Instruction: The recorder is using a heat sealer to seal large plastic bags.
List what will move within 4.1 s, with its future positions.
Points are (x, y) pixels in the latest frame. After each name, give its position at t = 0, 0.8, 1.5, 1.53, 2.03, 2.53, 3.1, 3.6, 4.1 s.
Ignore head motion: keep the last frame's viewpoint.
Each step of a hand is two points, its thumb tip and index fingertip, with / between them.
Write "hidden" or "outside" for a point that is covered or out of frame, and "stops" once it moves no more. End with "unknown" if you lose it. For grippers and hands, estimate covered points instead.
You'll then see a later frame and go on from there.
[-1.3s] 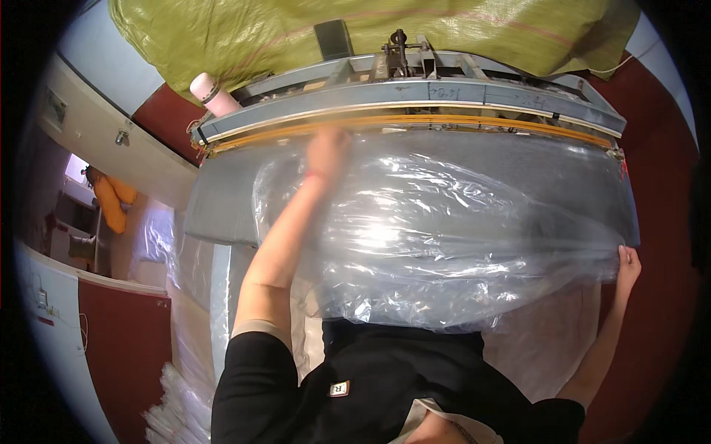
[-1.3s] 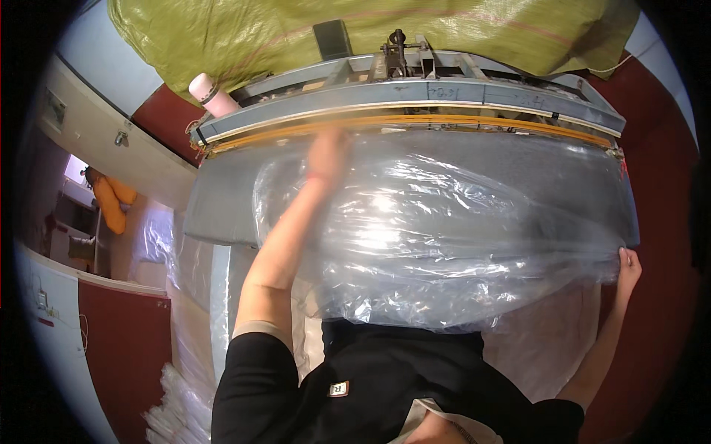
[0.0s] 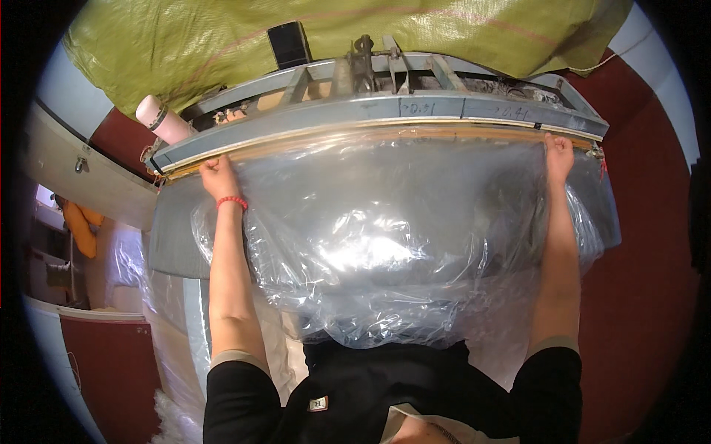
large clear plastic bag: (391, 235) (403, 268) (385, 319) (389, 324) (411, 319) (324, 286) (359, 242) (438, 255) (438, 258)
left hand: (222, 155)/(220, 160) (264, 190)/(269, 196) (391, 306)/(383, 265) (400, 323)/(400, 288) (320, 324)/(328, 320) (100, 244)/(100, 251) (188, 187)/(175, 188) (434, 295)/(444, 272) (519, 324)/(526, 307)
right hand: (550, 133)/(553, 139) (610, 233)/(609, 236) (352, 189)/(352, 194) (360, 182)/(359, 188) (610, 139)/(600, 125) (608, 177)/(602, 176) (622, 212)/(624, 212) (605, 199)/(606, 204) (601, 194)/(601, 199)

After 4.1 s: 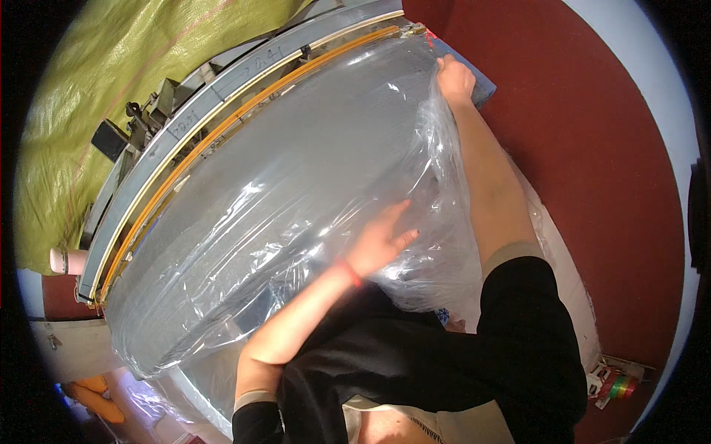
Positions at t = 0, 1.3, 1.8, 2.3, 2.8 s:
large clear plastic bag: (322, 222) (241, 299) (238, 286) (260, 296) (265, 292)
left hand: (416, 234)/(415, 213) (141, 393)/(140, 392) (160, 340)/(148, 326) (182, 319)/(165, 302) (157, 300)/(150, 295)
right hand: (441, 61)/(447, 65) (443, 59)/(450, 60) (444, 58)/(450, 60) (445, 57)/(451, 58) (488, 48)/(482, 47)

